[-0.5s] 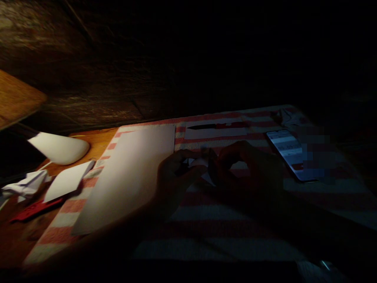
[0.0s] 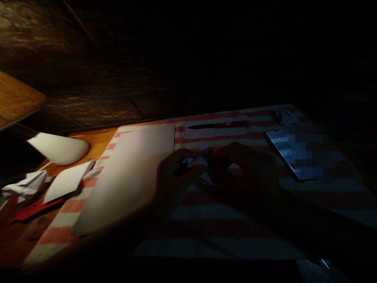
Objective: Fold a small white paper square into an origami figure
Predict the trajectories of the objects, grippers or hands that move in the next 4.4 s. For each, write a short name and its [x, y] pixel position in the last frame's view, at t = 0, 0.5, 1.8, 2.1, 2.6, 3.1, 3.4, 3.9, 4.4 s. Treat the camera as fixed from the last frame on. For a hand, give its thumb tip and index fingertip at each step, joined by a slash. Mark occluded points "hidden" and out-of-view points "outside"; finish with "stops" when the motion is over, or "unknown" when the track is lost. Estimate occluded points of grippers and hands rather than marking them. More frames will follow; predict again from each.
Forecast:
small white folded origami paper: [201, 164] [200, 163] [200, 164] [200, 164] [201, 161] [198, 159] [196, 158] [207, 166] [208, 167]
left hand: [205, 167]/[199, 158] [204, 166]/[199, 157] [204, 166]/[198, 158] [204, 165]/[198, 157] [204, 165]/[197, 156] [203, 166]/[197, 160] [203, 166]/[198, 158] [211, 173]/[203, 163] [211, 173]/[203, 162]
right hand: [214, 163]/[215, 163] [213, 165]/[206, 160] [212, 166]/[211, 160] [213, 164]/[209, 153] [216, 162]/[208, 159] [211, 166]/[207, 167] [211, 169]/[208, 166] [211, 162]/[213, 155] [210, 161]/[212, 160]

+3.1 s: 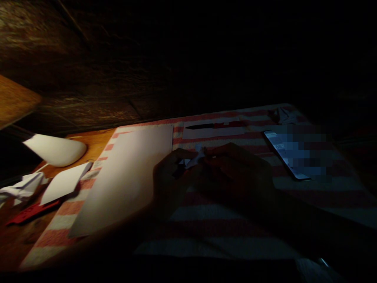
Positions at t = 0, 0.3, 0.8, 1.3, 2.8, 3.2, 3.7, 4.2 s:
small white folded origami paper: [196, 159] [194, 158] [205, 166] [206, 167] [205, 167] [205, 167] [205, 174] [208, 180]
left hand: [201, 167]/[195, 160] [202, 166]/[196, 159] [209, 173]/[201, 163] [209, 173]/[201, 163] [209, 173]/[202, 166] [211, 178]/[203, 171] [208, 180]/[200, 172] [214, 186]/[208, 178]
right hand: [209, 166]/[205, 167] [209, 169]/[206, 166] [209, 162]/[211, 156] [208, 161]/[210, 161] [207, 169]/[215, 172] [209, 169]/[214, 171] [205, 172]/[215, 178] [203, 170]/[216, 180]

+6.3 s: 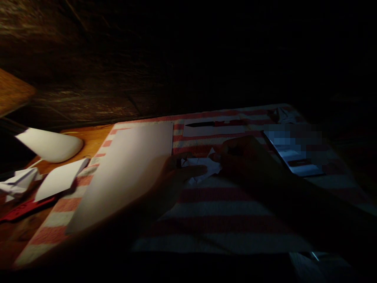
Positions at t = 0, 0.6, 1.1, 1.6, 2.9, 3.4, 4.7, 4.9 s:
small white folded origami paper: [206, 166] [202, 154] [206, 164] [209, 169] [203, 169] [201, 171] [203, 172] [205, 174]
left hand: [210, 170]/[204, 161] [204, 158]/[196, 156] [210, 167]/[205, 166] [216, 175]/[211, 176] [201, 161]/[201, 164] [200, 159]/[202, 163] [201, 162]/[206, 164] [200, 163]/[204, 167]
right hand: [210, 157]/[218, 166] [209, 162]/[209, 159] [210, 158]/[216, 162] [211, 159]/[220, 164] [206, 164]/[203, 157] [207, 166]/[201, 160] [207, 170]/[203, 166] [208, 172]/[201, 160]

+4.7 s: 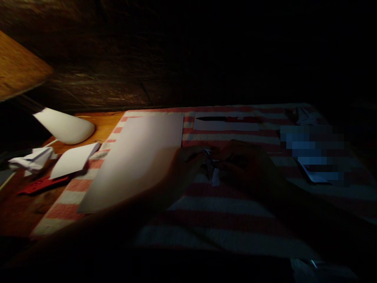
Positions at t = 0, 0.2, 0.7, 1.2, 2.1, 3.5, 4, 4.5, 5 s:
small white folded origami paper: [213, 167] [215, 170] [215, 170] [214, 167] [220, 147] [219, 147] [221, 148] stops
left hand: [211, 156]/[216, 160] [210, 158]/[214, 162] [210, 156]/[206, 156] [213, 153]/[209, 152] [219, 168]/[215, 140] [213, 162]/[217, 154] [215, 164]/[217, 157] [215, 164]/[218, 158] [215, 164]/[215, 156]
right hand: [217, 166]/[213, 161] [219, 168]/[211, 154] [220, 173]/[218, 162] [219, 169]/[220, 161] [228, 150]/[229, 131] [228, 155]/[230, 135] [225, 153]/[234, 148] [224, 153]/[234, 158] [230, 146]/[233, 140]

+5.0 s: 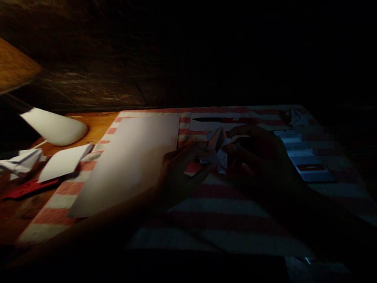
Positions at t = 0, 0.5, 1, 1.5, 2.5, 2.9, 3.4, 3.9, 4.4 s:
right hand: [225, 147]/[228, 140] [222, 149]/[225, 155] [220, 152]/[225, 159] [221, 157]/[227, 160] [220, 156]/[226, 162] [219, 160]/[225, 166] [220, 158]/[227, 165] [218, 158]/[227, 163] [212, 158]/[222, 163]

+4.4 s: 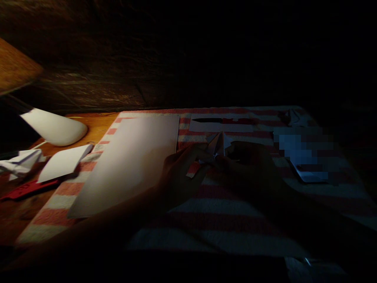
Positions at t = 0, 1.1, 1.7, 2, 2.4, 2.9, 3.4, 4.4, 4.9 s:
small white folded origami paper: [214, 150] [213, 158] [214, 165] [213, 168] [214, 165] [217, 159] [216, 158] [204, 152] [221, 147]
left hand: [208, 165]/[211, 159] [220, 173]/[213, 170] [217, 179]/[210, 175] [218, 182]/[209, 179] [219, 178]/[211, 174] [218, 163]/[216, 174] [215, 164]/[214, 152] [205, 150]/[203, 143] [199, 145]/[202, 134]
right hand: [212, 159]/[222, 163] [215, 163]/[224, 171] [216, 165]/[218, 165] [216, 167]/[219, 162] [216, 166]/[221, 161] [219, 154]/[220, 149] [221, 163]/[224, 164] [215, 173]/[215, 147] [228, 146]/[230, 143]

